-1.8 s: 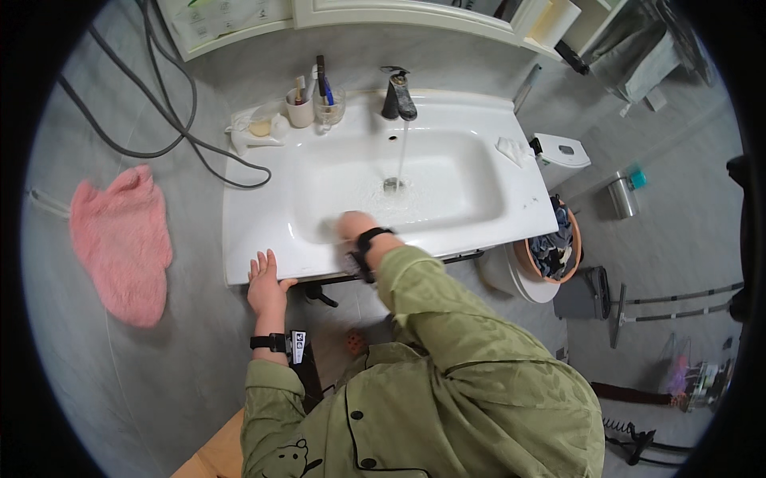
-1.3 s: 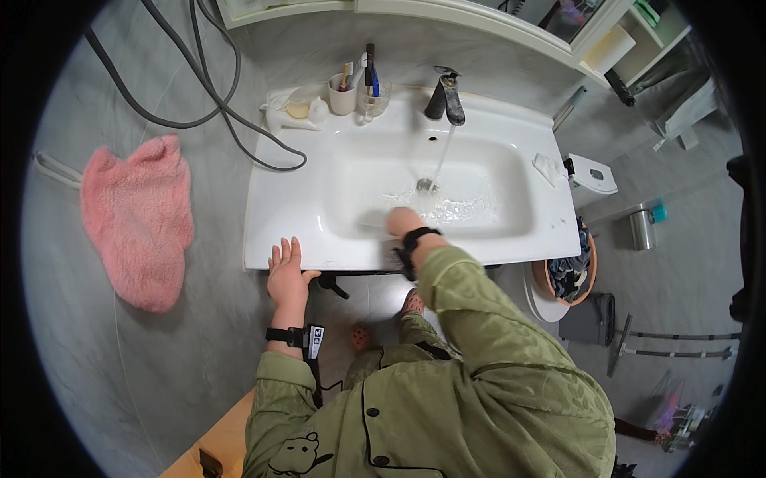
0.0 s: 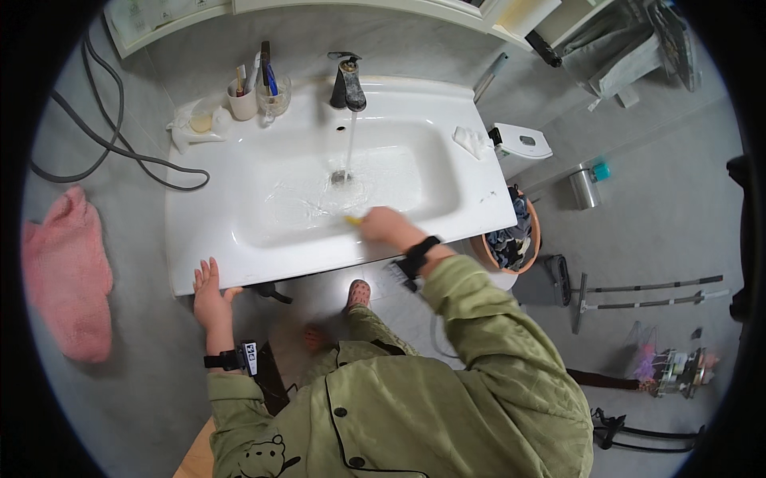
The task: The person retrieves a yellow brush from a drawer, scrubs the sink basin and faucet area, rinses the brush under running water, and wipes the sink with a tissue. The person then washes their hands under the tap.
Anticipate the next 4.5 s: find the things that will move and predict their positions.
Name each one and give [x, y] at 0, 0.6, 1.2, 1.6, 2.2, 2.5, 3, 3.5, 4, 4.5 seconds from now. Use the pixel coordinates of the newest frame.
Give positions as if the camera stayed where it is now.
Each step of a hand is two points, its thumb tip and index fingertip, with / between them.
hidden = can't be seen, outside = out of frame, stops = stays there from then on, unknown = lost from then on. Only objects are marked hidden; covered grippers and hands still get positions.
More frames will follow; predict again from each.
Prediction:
yellow scrub brush with red handle: [354, 221] [419, 143] [390, 127] [380, 128] [392, 151] [342, 153] [397, 152] [410, 134] [431, 123] [448, 145]
right hand: [363, 228]/[370, 230] [428, 144]/[426, 145] [413, 119]/[400, 123] [402, 120]/[390, 123] [394, 143]/[378, 143] [364, 146]/[349, 144] [406, 145]/[394, 148] [420, 130]/[408, 128] [439, 117]/[425, 118] [460, 149]/[450, 146]

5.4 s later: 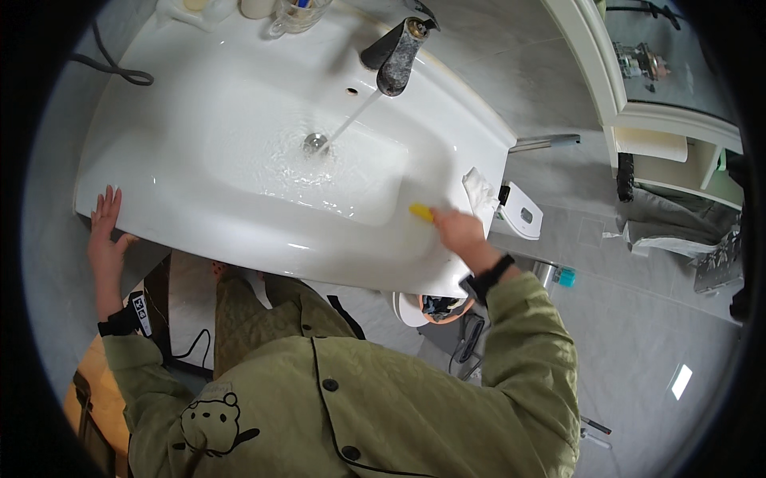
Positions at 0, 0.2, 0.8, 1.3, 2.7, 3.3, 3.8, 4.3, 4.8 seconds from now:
yellow scrub brush with red handle: [426, 214] [422, 194] [431, 254] [422, 266] [178, 272] [92, 287] [448, 318] [489, 322] [492, 290]
left hand: [128, 234]/[117, 188] [127, 234]/[116, 190] [120, 238]/[110, 195] [123, 245]/[111, 206] [100, 287]/[78, 252] [106, 319]/[94, 291] [276, 345]/[273, 326] [363, 366]/[356, 352] [370, 365]/[362, 353]
right hand: [441, 222]/[437, 215] [432, 215]/[429, 203] [435, 269]/[433, 250] [433, 282]/[430, 265] [187, 304]/[197, 283] [119, 315]/[107, 279] [442, 339]/[455, 318] [493, 335]/[500, 319] [487, 307]/[497, 289]

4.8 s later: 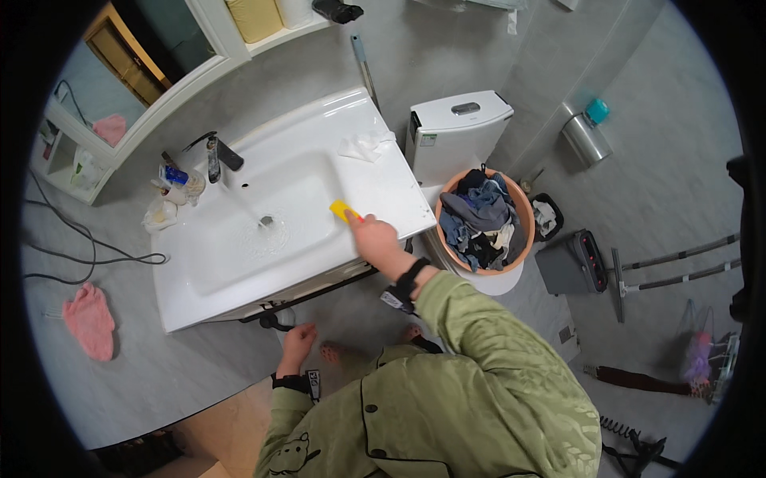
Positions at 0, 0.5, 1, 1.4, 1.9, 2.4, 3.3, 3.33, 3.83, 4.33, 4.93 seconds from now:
yellow scrub brush with red handle: [345, 213] [425, 163] [434, 225] [416, 230] [263, 313] [173, 350] [256, 323] [267, 317] [451, 238] [459, 273] [433, 263]
left hand: [314, 331]/[312, 325] [324, 330]/[322, 324] [337, 321]/[337, 313] [322, 336]/[321, 328] [257, 391]/[258, 385] [238, 440]/[238, 436] [241, 399]/[243, 394] [244, 394]/[245, 389] [322, 355]/[321, 347] [445, 278]/[435, 266] [416, 246]/[411, 249]
right hand: [368, 228]/[358, 208] [437, 174]/[427, 160] [452, 230]/[437, 215] [430, 251]/[427, 223] [277, 332]/[267, 309] [191, 362]/[176, 346] [271, 325]/[258, 319] [284, 320]/[271, 314] [467, 245]/[455, 238] [474, 284]/[461, 281] [445, 276]/[431, 272]

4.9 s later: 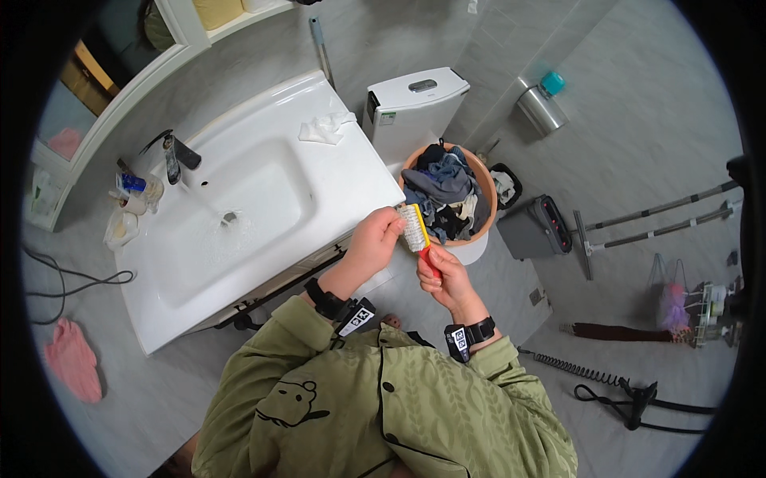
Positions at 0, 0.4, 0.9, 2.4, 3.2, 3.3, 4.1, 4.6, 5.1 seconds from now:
yellow scrub brush with red handle: [419, 238] [393, 237] [393, 237] [367, 274] [350, 350] [347, 353] [241, 320] hidden hidden
cream cabinet door: [218, 318] [218, 318] [218, 318] [218, 318] [222, 331] [224, 327] [227, 344] [231, 346] hidden
left hand: [401, 222]/[395, 226] [371, 209]/[369, 207] [354, 197]/[354, 210] [365, 283]/[368, 289] [252, 333]/[253, 335] [253, 327]/[255, 329] [260, 365]/[255, 365] [256, 356]/[254, 359] [242, 344]/[240, 345]
right hand: [433, 250]/[417, 247] [409, 248]/[395, 250] [407, 251]/[393, 251] [380, 281]/[374, 288] [355, 353]/[355, 356] [351, 356]/[351, 356] [243, 325]/[242, 325] [246, 314]/[246, 313] [231, 330]/[229, 329]

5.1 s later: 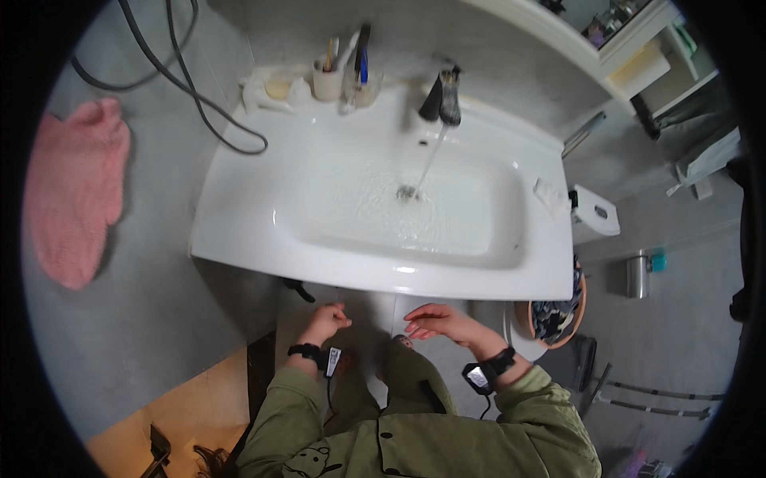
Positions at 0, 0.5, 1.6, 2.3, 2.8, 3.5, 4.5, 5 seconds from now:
left hand: [349, 324]/[343, 322] [366, 319]/[365, 320] [276, 308]/[271, 312] [306, 273]/[305, 267] [310, 285]/[302, 288] [303, 285]/[297, 288] [265, 309]/[260, 311] [258, 321]/[253, 325]
right hand: [421, 325]/[409, 319] [467, 88]/[453, 55] [313, 170]/[326, 157] [474, 239]/[475, 228] [427, 190]/[431, 170] [473, 244]/[480, 231] [453, 181]/[468, 185] [344, 169]/[365, 160]

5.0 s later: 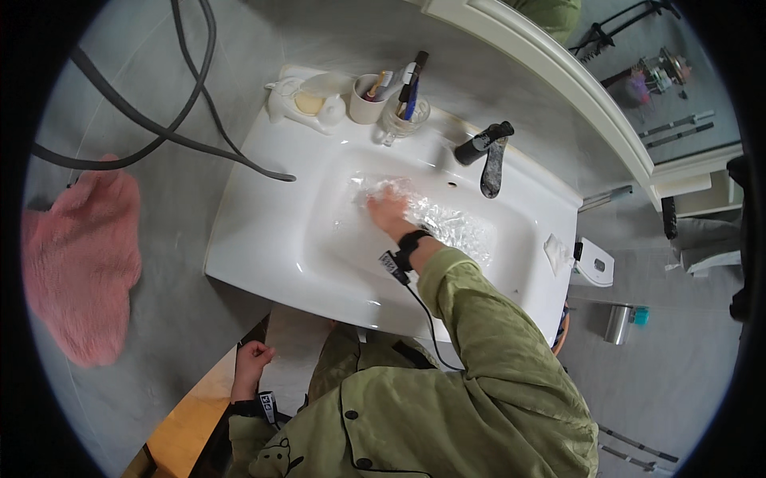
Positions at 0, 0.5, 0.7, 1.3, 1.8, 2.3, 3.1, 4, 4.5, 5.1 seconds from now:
left hand: [273, 351]/[268, 353] [291, 341]/[287, 343] [304, 337]/[301, 340] [276, 346]/[273, 349] [264, 364]/[261, 368] [280, 347]/[277, 350] [273, 353]/[270, 354] [277, 338]/[272, 340] [258, 362]/[254, 364] [271, 349]/[267, 350]
right hand: [366, 202]/[386, 191] [403, 250]/[397, 224] [444, 249]/[449, 226] [397, 268]/[417, 259] [329, 282]/[326, 265] [472, 244]/[485, 236] [336, 277]/[333, 261] [434, 290]/[452, 271] [329, 250]/[333, 217] [327, 259]/[324, 239]

